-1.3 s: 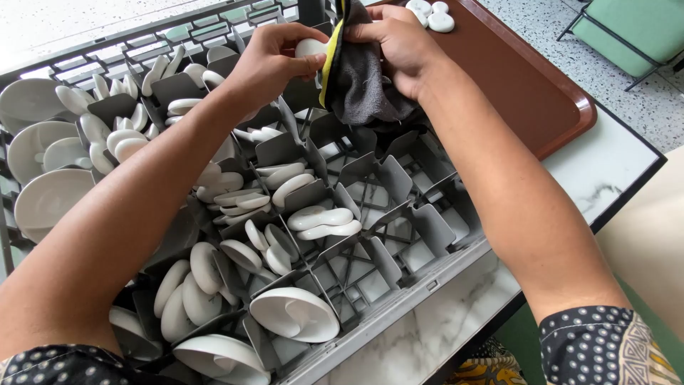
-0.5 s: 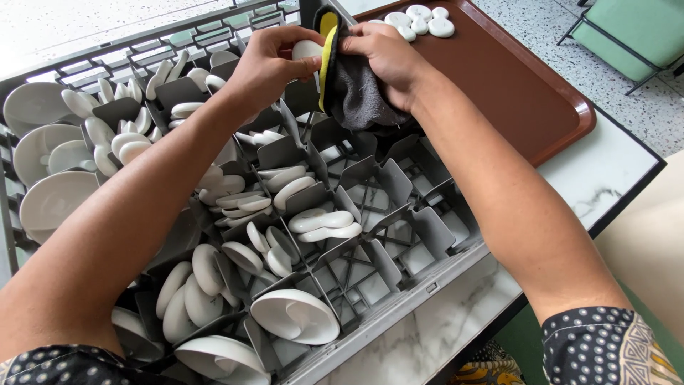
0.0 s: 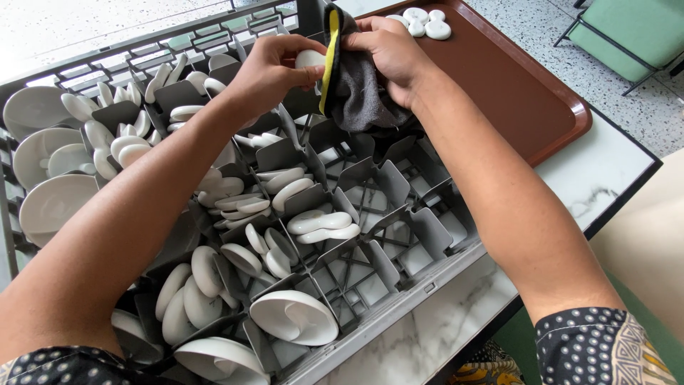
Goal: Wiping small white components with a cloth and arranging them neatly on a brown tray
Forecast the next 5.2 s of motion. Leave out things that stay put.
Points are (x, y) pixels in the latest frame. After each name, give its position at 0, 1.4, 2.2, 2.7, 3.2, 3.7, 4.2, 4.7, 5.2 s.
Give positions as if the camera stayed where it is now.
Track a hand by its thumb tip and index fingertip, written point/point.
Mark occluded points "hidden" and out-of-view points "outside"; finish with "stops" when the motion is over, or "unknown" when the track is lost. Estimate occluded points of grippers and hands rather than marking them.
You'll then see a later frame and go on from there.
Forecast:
grey and yellow cloth: (356, 86) (355, 82) (354, 84) (355, 78) (326, 74) (330, 73) (342, 78) stops
white gourd-shaped ceramic rest: (313, 62) (311, 54) (313, 62) (310, 54) (309, 48) (308, 41) (307, 34) (317, 39) (320, 47)
left hand: (327, 72)/(331, 58) (322, 62)/(325, 48) (325, 70)/(329, 58) (320, 59)/(323, 51) (293, 68)/(301, 61) (299, 32)/(308, 45) (316, 51)/(320, 60) (314, 75)/(317, 63) (309, 80)/(310, 54)
right hand: (340, 41)/(340, 34) (339, 37)/(347, 23) (338, 44)/(339, 31) (332, 40)/(338, 32) (312, 76)/(312, 32) (317, 51)/(327, 43) (331, 32)/(329, 47) (322, 35)/(324, 40) (317, 58)/(329, 33)

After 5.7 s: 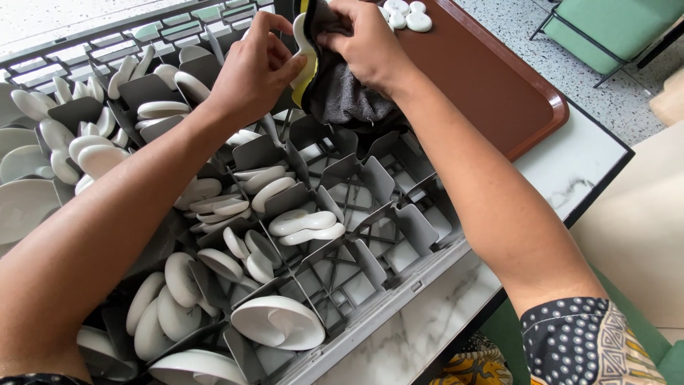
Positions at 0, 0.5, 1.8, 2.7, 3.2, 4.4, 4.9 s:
white gourd-shaped ceramic rest: (302, 45) (304, 47) hidden (296, 77) (288, 72) (292, 59) (292, 44)
left hand: (302, 60)/(290, 37) (303, 63)/(292, 38) (295, 73)/(276, 85) (303, 75)/(276, 89) (295, 87)/(286, 54) (306, 83)/(296, 20) (308, 70)/(297, 12)
right hand: (315, 37)/(304, 29) (317, 32)/(310, 33) (295, 42)/(313, 38) (302, 50)/(321, 43) (303, 45)/(303, 33) (304, 30)/(302, 23) (308, 4)/(310, 3)

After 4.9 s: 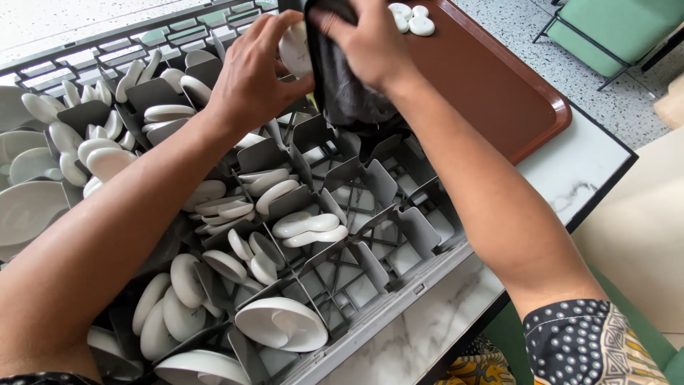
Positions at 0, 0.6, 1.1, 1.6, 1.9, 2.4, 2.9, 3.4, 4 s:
white gourd-shaped ceramic rest: (296, 49) (294, 52) (302, 49) (294, 55) (296, 57) (300, 61) (295, 56) (293, 52) (291, 69)
left hand: (312, 75)/(302, 18) (312, 76)/(297, 20) (318, 75)/(300, 18) (313, 80)/(297, 18) (308, 103)/(313, 29) (313, 98)/(306, 33) (308, 86)/(298, 23) (310, 77)/(291, 21) (308, 93)/(298, 31)
right hand: (312, 11)/(314, 9) (307, 9)/(324, 39) outside/(364, 9) (306, 11)/(323, 36) (299, 53)/(308, 46) (315, 51)/(326, 38) (316, 46)/(326, 30) (321, 24)/(332, 19) (303, 46)/(312, 37)

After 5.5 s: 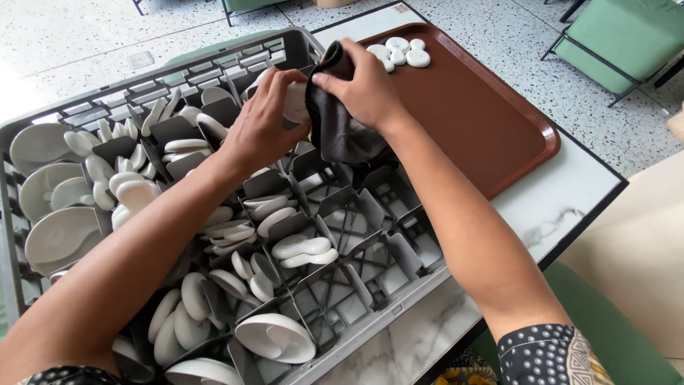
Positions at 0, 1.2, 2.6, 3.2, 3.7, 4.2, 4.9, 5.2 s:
grey and yellow cloth: (340, 120) (337, 123) (262, 174) stops
white gourd-shaped ceramic rest: (296, 102) (299, 86) (297, 90) (451, 87) (439, 55) (433, 47) (430, 43) (434, 39)
left hand: (308, 122)/(303, 80) (298, 110)/(306, 64) (282, 76)/(302, 70) (399, 64)/(413, 45) (395, 70)/(404, 54) (397, 66)/(400, 58) (393, 71)/(397, 56) (388, 71)/(388, 56)
right hand: (313, 75)/(328, 73) (304, 84)/(320, 83) (318, 106)/(330, 70) (447, 90)/(461, 71) (437, 64)/(446, 47) (430, 59)/(436, 54) (425, 63)/(432, 45) (417, 65)/(417, 54)

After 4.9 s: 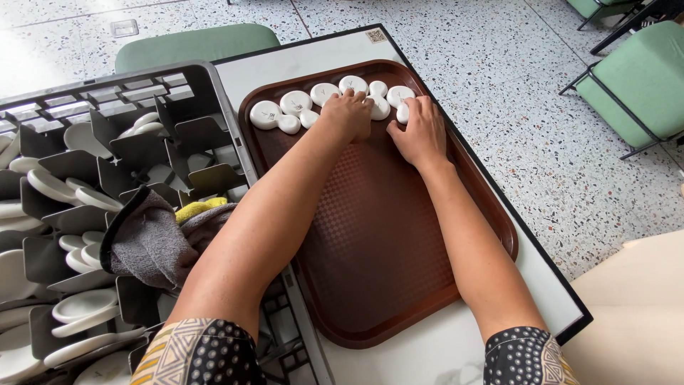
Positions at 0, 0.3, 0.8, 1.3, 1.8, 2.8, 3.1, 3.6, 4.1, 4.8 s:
white gourd-shaped ceramic rest: (402, 102) (404, 100) (401, 101) (406, 103) (412, 101) (411, 111) (407, 118) (399, 114) (397, 94) (395, 91)
left hand: (357, 124)/(369, 104) (353, 122)/(359, 100) (352, 122)/(362, 103) (359, 121)/(366, 112) (372, 124)/(380, 113) (370, 125)/(384, 113) (370, 124)/(383, 112) (369, 124)/(382, 113) (369, 124)/(378, 112) (345, 111)/(353, 95)
right hand: (391, 125)/(405, 103) (381, 127)/(383, 113) (382, 123)/(389, 111) (403, 123)/(410, 108) (405, 121)/(413, 107) (412, 132)/(416, 106) (421, 131)/(417, 114) (389, 129)/(411, 115) (404, 114)/(413, 98) (403, 118)/(406, 97)

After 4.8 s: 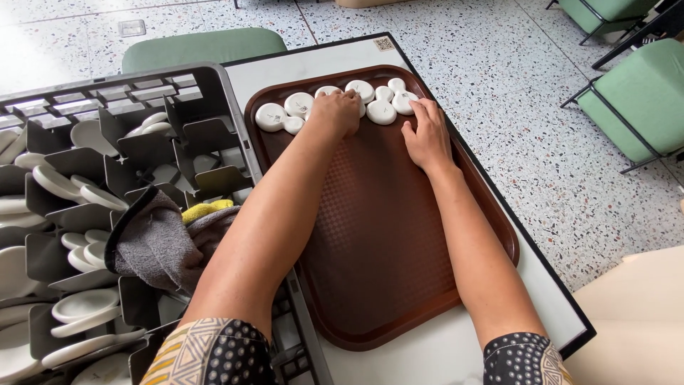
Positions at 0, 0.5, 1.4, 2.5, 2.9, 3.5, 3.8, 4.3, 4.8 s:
grey and yellow cloth: (160, 241) (160, 241) (160, 241) (160, 241) (160, 241) (160, 241) (160, 241) (160, 241) (200, 253)
left hand: (348, 115)/(356, 100) (344, 120)/(354, 99) (309, 96)/(312, 95) (302, 79)/(304, 80) (289, 110)/(289, 109) (212, 88)/(215, 114) (78, 171)/(71, 135) (123, 112)/(132, 85) (146, 137)/(141, 129)
right hand: (406, 125)/(410, 104) (407, 124)/(410, 106) (413, 119)/(420, 105) (416, 118)/(421, 109) (417, 121)/(424, 112) (432, 112)/(431, 106) (449, 105)/(447, 97) (162, 154)/(178, 155) (99, 308)/(104, 270)

